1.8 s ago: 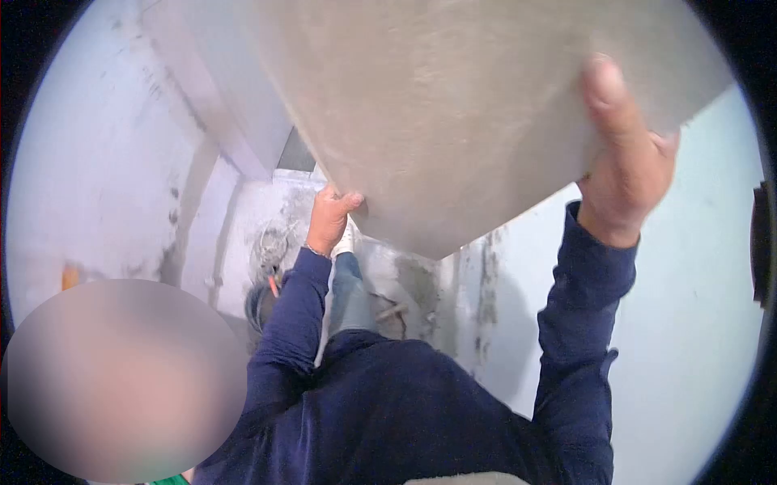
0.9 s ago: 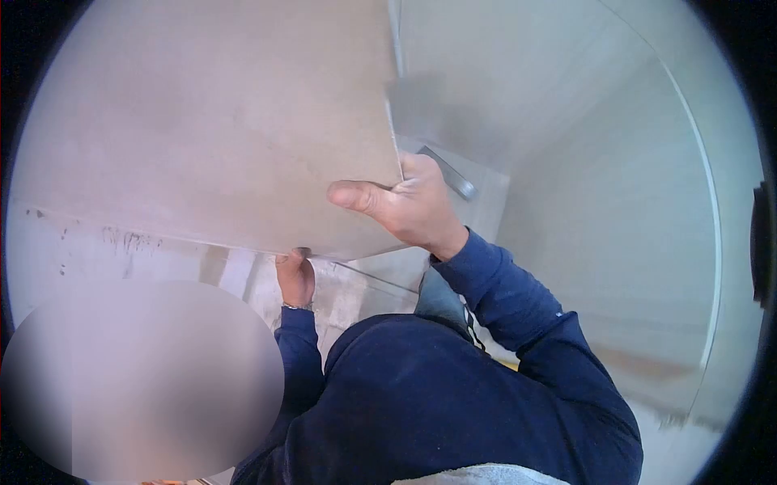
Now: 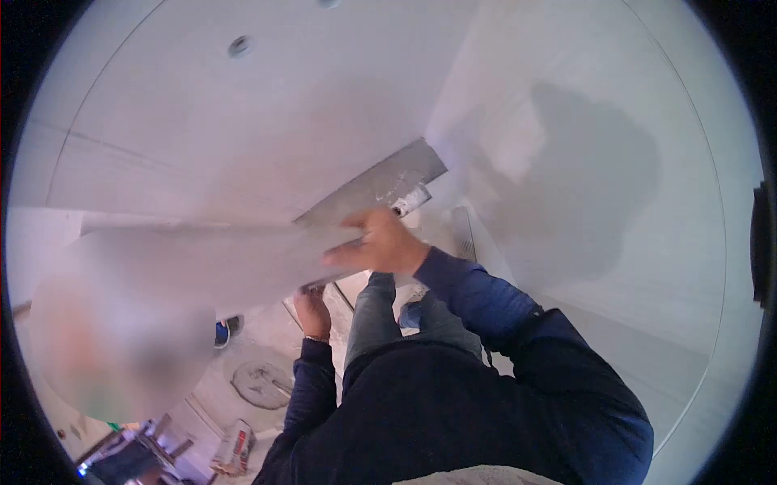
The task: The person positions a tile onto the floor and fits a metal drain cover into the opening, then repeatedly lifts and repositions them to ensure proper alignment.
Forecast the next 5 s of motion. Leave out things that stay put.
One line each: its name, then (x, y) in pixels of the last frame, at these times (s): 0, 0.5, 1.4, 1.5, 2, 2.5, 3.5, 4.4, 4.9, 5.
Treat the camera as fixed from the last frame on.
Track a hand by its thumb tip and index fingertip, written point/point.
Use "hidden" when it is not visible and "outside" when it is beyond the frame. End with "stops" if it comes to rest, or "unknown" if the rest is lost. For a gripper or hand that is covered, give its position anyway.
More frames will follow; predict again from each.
large beige rectangular tile: (237, 261) (404, 138) (389, 232) (383, 241) (386, 241) (379, 210) (373, 192) (371, 193) (363, 199) (361, 201)
left hand: (300, 285)/(304, 269) (288, 206)/(296, 226) (323, 251)/(309, 254) (302, 295)/(285, 295) (292, 339)/(303, 343) (281, 273)/(283, 280) (296, 238)/(302, 240) (297, 237)/(302, 242) stops
right hand: (329, 266)/(335, 241) (441, 174)/(429, 158) (419, 238)/(407, 230) (421, 237)/(407, 226) (416, 234)/(406, 227) (407, 208)/(402, 205) (399, 187)/(397, 187) (400, 185)/(398, 184) (408, 182)/(399, 183) (411, 184)/(401, 185)

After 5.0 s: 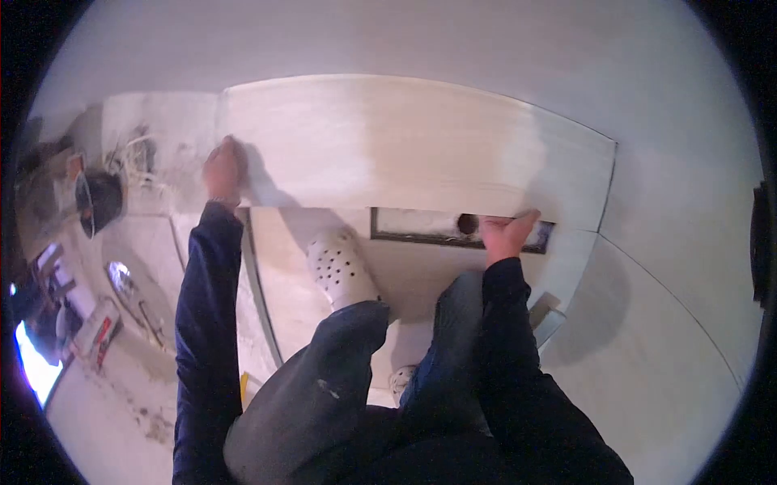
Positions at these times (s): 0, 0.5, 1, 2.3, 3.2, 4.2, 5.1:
large beige rectangular tile: (419, 148) (394, 148) (384, 139) (381, 149) (404, 156) (418, 153) (463, 158)
left hand: (235, 139)/(230, 141) (216, 148)/(223, 147) (234, 203)/(241, 200) (274, 193)/(282, 194) (274, 192)/(281, 191) (382, 192)/(395, 195) (388, 191)/(395, 194)
right hand: (539, 207)/(517, 182) (519, 198)/(503, 183) (521, 198)/(500, 175) (509, 186)/(485, 171) (497, 190)/(475, 193) (501, 188)/(473, 192) (534, 200)/(523, 199)

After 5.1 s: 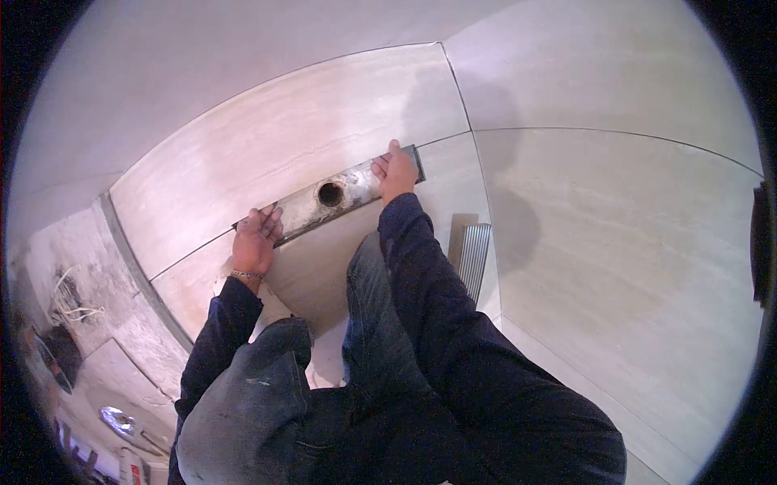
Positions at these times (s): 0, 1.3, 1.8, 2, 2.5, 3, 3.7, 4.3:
large beige rectangular tile: (291, 136) (272, 140) stops
slotted metal drain cover: (474, 264) (470, 270) (458, 264) (413, 232) (291, 226) (293, 222) (297, 225) (300, 220)
left hand: (254, 207)/(264, 207) (272, 222)/(272, 210) (259, 217)/(266, 207) (247, 226)/(256, 216) (216, 244)/(219, 235) (226, 245)/(224, 234) (233, 252)/(229, 234) (234, 246)/(229, 232)
right hand: (395, 137)/(387, 144) (452, 294)/(483, 278) (451, 304)/(483, 273) (444, 277)/(464, 231) (334, 220)/(305, 185) (330, 216)/(300, 185) (337, 211)/(302, 184) (339, 213)/(307, 184)

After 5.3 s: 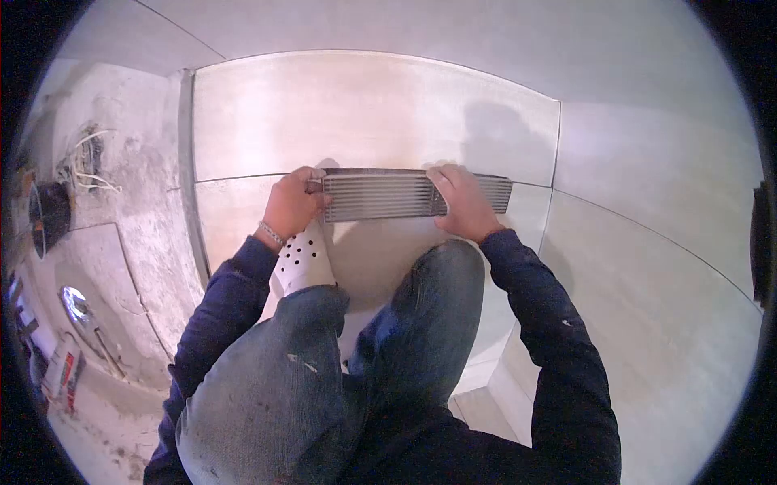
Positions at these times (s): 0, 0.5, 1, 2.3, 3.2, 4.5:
left hand: (325, 197)/(321, 176) (326, 186)/(317, 173) (325, 182)/(320, 167) (329, 179)/(324, 166) (338, 210)/(350, 173) (316, 170)/(336, 157)
right hand: (439, 211)/(431, 170) (436, 205)/(424, 167) (436, 205)/(427, 169) (506, 197)/(505, 201) (502, 176)/(505, 172) (494, 188)/(499, 169)

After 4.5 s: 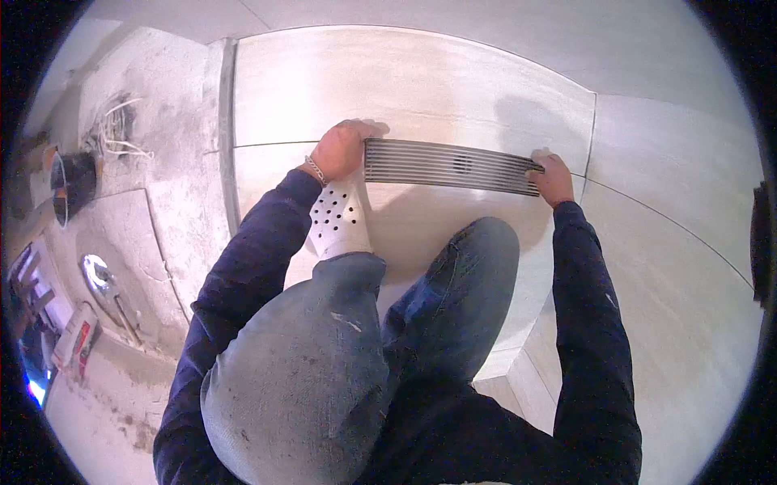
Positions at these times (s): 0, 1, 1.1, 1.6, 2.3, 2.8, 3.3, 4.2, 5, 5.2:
slotted metal drain cover: (456, 165) (484, 172) (477, 165) (466, 161) (474, 159) (476, 160) (464, 165) stops
left hand: (361, 137)/(381, 126) (542, 177)/(547, 150) (545, 191)/(548, 158) (539, 192)/(550, 162) (538, 191)/(549, 158) (538, 188)/(549, 160) (444, 178)/(453, 145) (411, 154)/(419, 129) (407, 175)/(419, 144) (457, 189)/(478, 164)
right hand: (531, 170)/(537, 152) (538, 283)/(533, 304) (532, 284)/(527, 304) (530, 284)/(526, 304) (529, 287)/(527, 307) (531, 290)/(529, 310) (520, 273)/(527, 283) (495, 262)/(495, 267) (537, 269)/(534, 285) (542, 270)/(539, 287)

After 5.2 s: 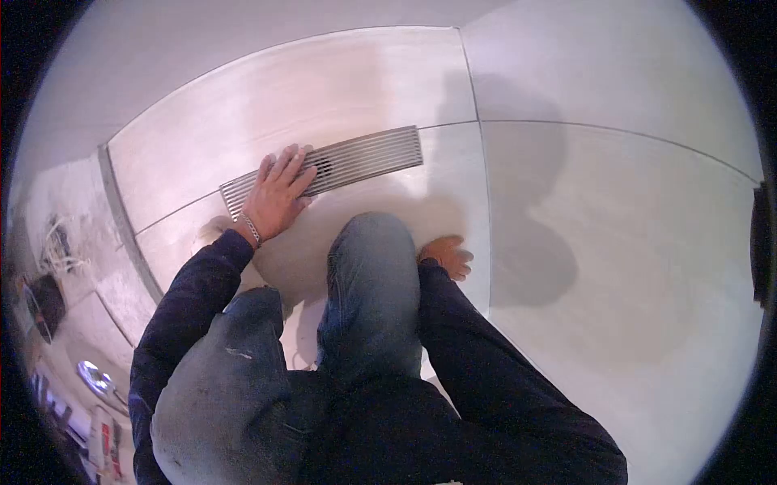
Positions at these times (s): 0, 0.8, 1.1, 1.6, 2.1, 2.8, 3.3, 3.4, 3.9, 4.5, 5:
left hand: (304, 198)/(313, 166) (313, 186)/(325, 168) (310, 192)/(315, 167) (280, 199)/(276, 170) (282, 194)/(284, 171) (286, 187)/(278, 154) (283, 174)/(277, 153) (280, 176)/(276, 157) (279, 179)/(278, 167) (279, 180)/(277, 169) (281, 175)/(282, 163)

